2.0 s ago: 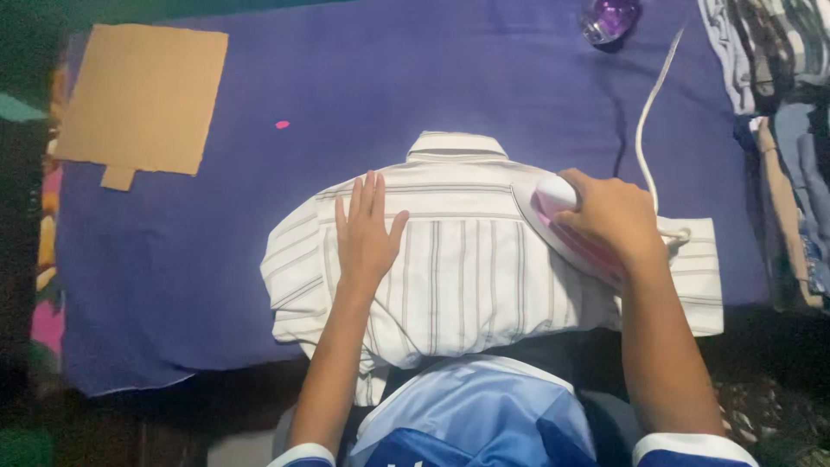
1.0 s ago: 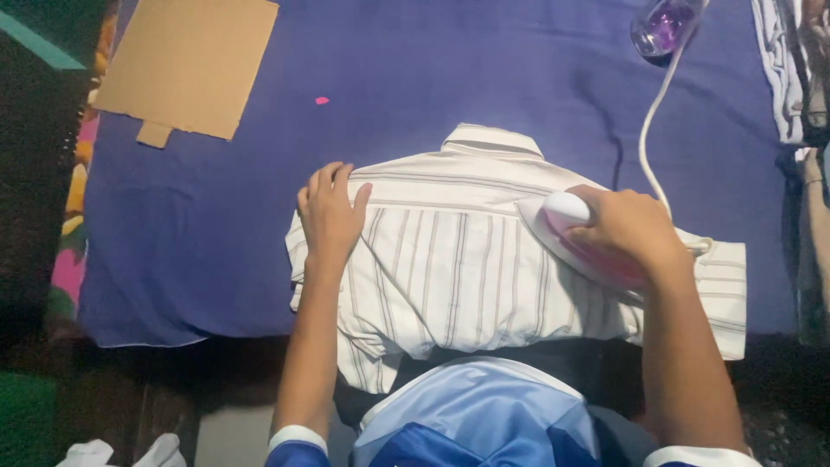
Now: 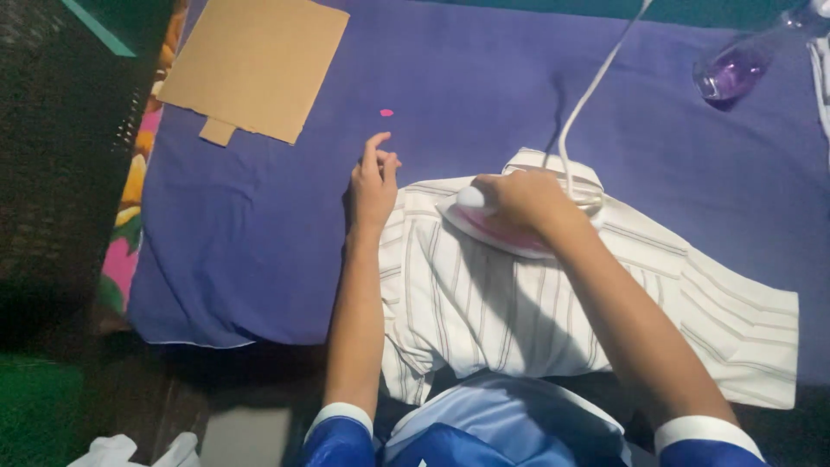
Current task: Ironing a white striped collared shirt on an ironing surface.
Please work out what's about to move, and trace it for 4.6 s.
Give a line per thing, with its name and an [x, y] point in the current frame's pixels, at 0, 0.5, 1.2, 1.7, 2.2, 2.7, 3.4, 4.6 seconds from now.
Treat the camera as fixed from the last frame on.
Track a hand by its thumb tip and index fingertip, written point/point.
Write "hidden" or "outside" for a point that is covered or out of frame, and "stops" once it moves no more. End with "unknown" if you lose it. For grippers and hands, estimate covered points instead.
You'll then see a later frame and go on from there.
pink and white iron: [512, 221] [587, 253] [653, 272] [635, 263] [635, 267] [634, 261] [649, 256] [618, 236]
left hand: [391, 158]/[389, 136] [426, 182]/[420, 159] [458, 183]/[451, 172] [518, 175]/[505, 170] [520, 172]/[515, 165] [551, 200]/[565, 179] [558, 244]/[556, 179] [534, 217]/[524, 175]
right hand: [489, 219]/[479, 184] [567, 253]/[562, 206] [630, 271]/[623, 233] [612, 267]/[611, 228] [609, 269]/[611, 235] [608, 257]/[610, 224] [626, 247]/[628, 213] [597, 223]/[604, 195]

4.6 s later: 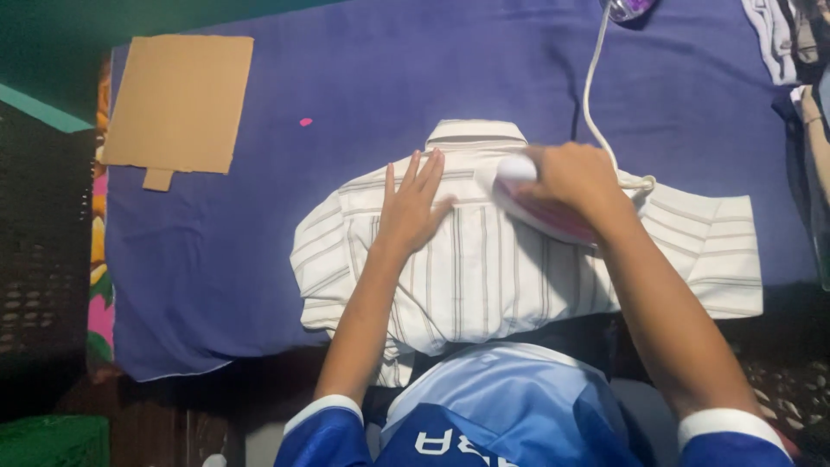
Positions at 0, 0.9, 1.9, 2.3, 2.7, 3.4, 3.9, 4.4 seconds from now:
pink and white iron: [545, 197] [461, 199] [573, 205] [625, 220] [603, 203] [640, 213] [641, 199] [570, 211]
left hand: [457, 197]/[441, 157] [356, 208]/[350, 209] [354, 206]/[341, 204] [350, 203]/[341, 198] [463, 199]/[455, 160] [465, 202]/[456, 166] [415, 184]/[414, 176] [392, 183]/[391, 164]
right hand: [521, 189]/[525, 160] [436, 191]/[442, 185] [545, 199]/[548, 162] [595, 209]/[605, 171] [573, 196]/[585, 166] [612, 218]/[616, 179] [609, 186]/[635, 151] [551, 213]/[546, 179]

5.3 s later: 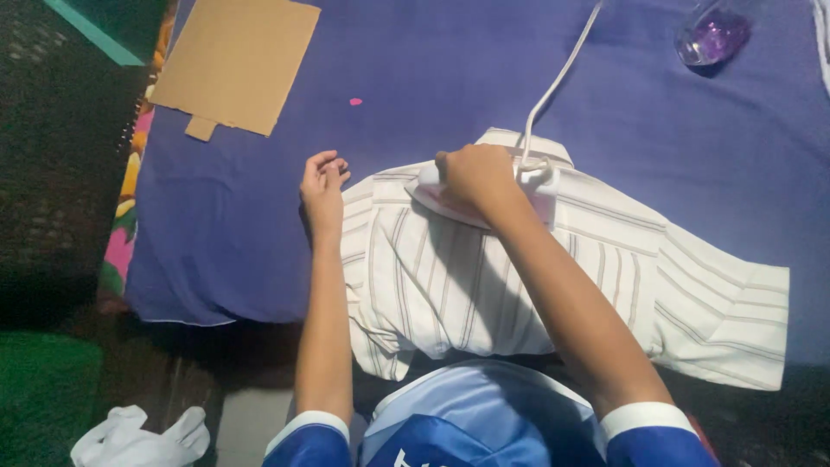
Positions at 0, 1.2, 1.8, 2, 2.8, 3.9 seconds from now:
pink and white iron: [477, 192] [646, 243] [620, 222] [605, 214] [574, 227] [769, 107]
left hand: [332, 165]/[333, 154] [426, 165]/[424, 155] [437, 159]/[435, 163] [435, 158]/[433, 162] [433, 155]/[431, 158] [441, 159]/[435, 158]
right hand: [441, 193]/[453, 175] [620, 232]/[640, 204] [596, 208]/[607, 183] [580, 201]/[589, 176] [553, 235]/[546, 196] [774, 122]/outside

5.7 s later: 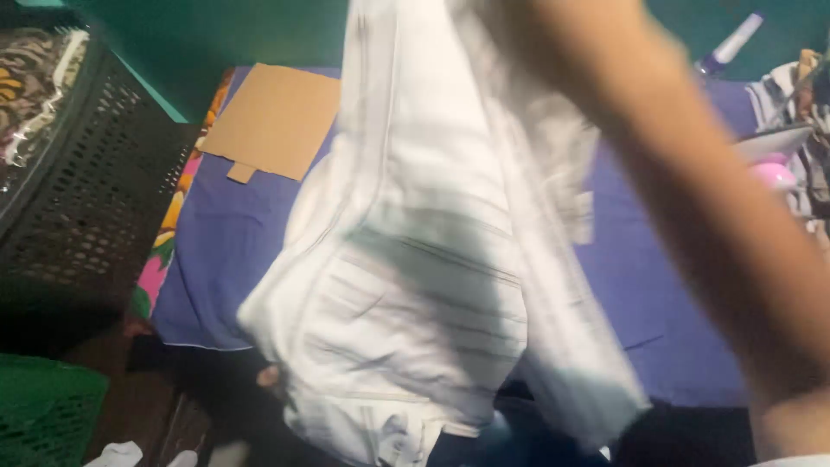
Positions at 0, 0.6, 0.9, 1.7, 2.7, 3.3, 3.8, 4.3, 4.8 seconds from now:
white striped collared shirt: [421, 259] [407, 248] [425, 250] [468, 269] [431, 310] [470, 246] [516, 170] [463, 198] [473, 238]
left hand: [333, 423]/[356, 399] [320, 387]/[340, 374] [312, 407]/[330, 391] [311, 349]/[336, 311] unknown

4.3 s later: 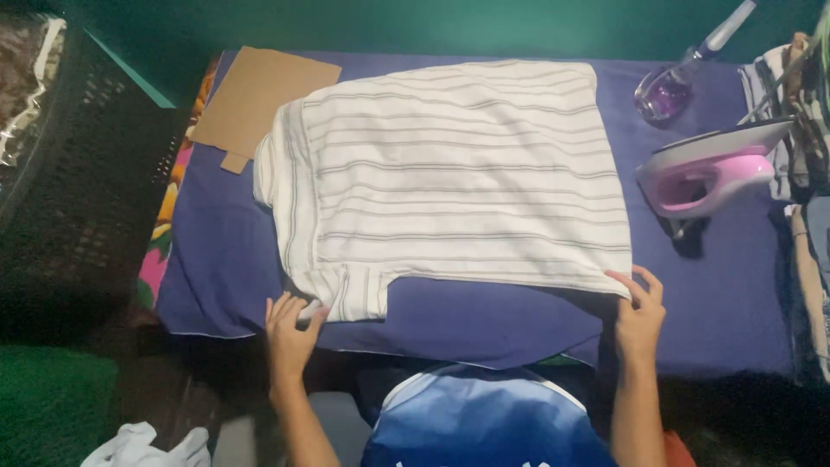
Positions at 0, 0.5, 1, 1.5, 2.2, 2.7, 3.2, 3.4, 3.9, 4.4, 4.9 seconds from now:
white striped collared shirt: [447, 182] [458, 224] [467, 261] [451, 242] [446, 243] [468, 250] [468, 250] [468, 250] [463, 247] [437, 236] [432, 234]
left hand: [321, 308]/[310, 304] [227, 359]/[239, 352] [279, 401]/[277, 401] [248, 226]/[236, 214] [279, 132]/[279, 142] [406, 251]/[393, 220] [372, 264]/[356, 239] [402, 261]/[385, 233] [466, 248]/[457, 219] [536, 220]/[521, 195] [502, 225]/[508, 221]
right hand: [618, 299]/[610, 274] [691, 365]/[666, 338] [656, 441]/[619, 420] [540, 212]/[536, 201] [499, 139]/[516, 148] [466, 253]/[477, 221] [628, 287]/[650, 268] [603, 280]/[619, 259] [642, 304]/[683, 296] [507, 285]/[517, 258] [590, 223]/[607, 206]

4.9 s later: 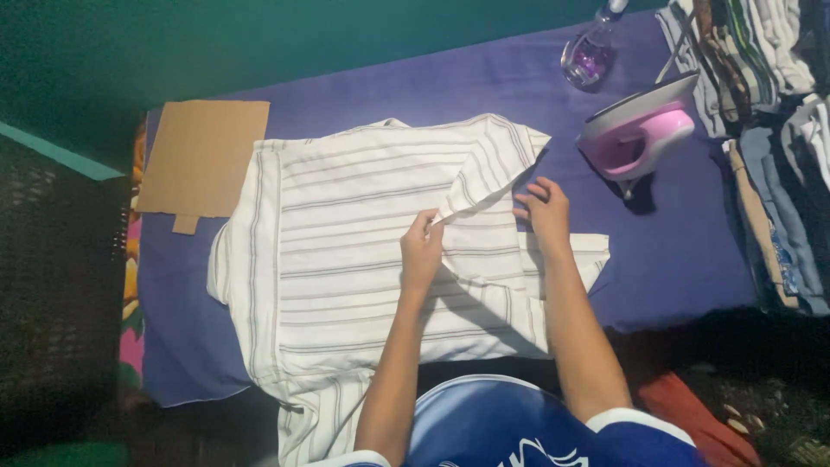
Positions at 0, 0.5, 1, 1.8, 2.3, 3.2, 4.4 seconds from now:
white striped collared shirt: [383, 246] [381, 257] [380, 259] [388, 262] [390, 264] [421, 252] [445, 226]
left hand: [442, 223]/[447, 217] [449, 220]/[460, 214] [446, 222]/[456, 213] [453, 207]/[465, 194] [481, 186]/[494, 173] [487, 141]/[478, 120] [531, 78]/[528, 80]
right hand: [528, 198]/[540, 179] [494, 160]/[513, 139] [531, 148]/[541, 126] [587, 148]/[590, 165] [612, 139]/[585, 162] [583, 237]/[635, 191] [593, 325]/[617, 318]

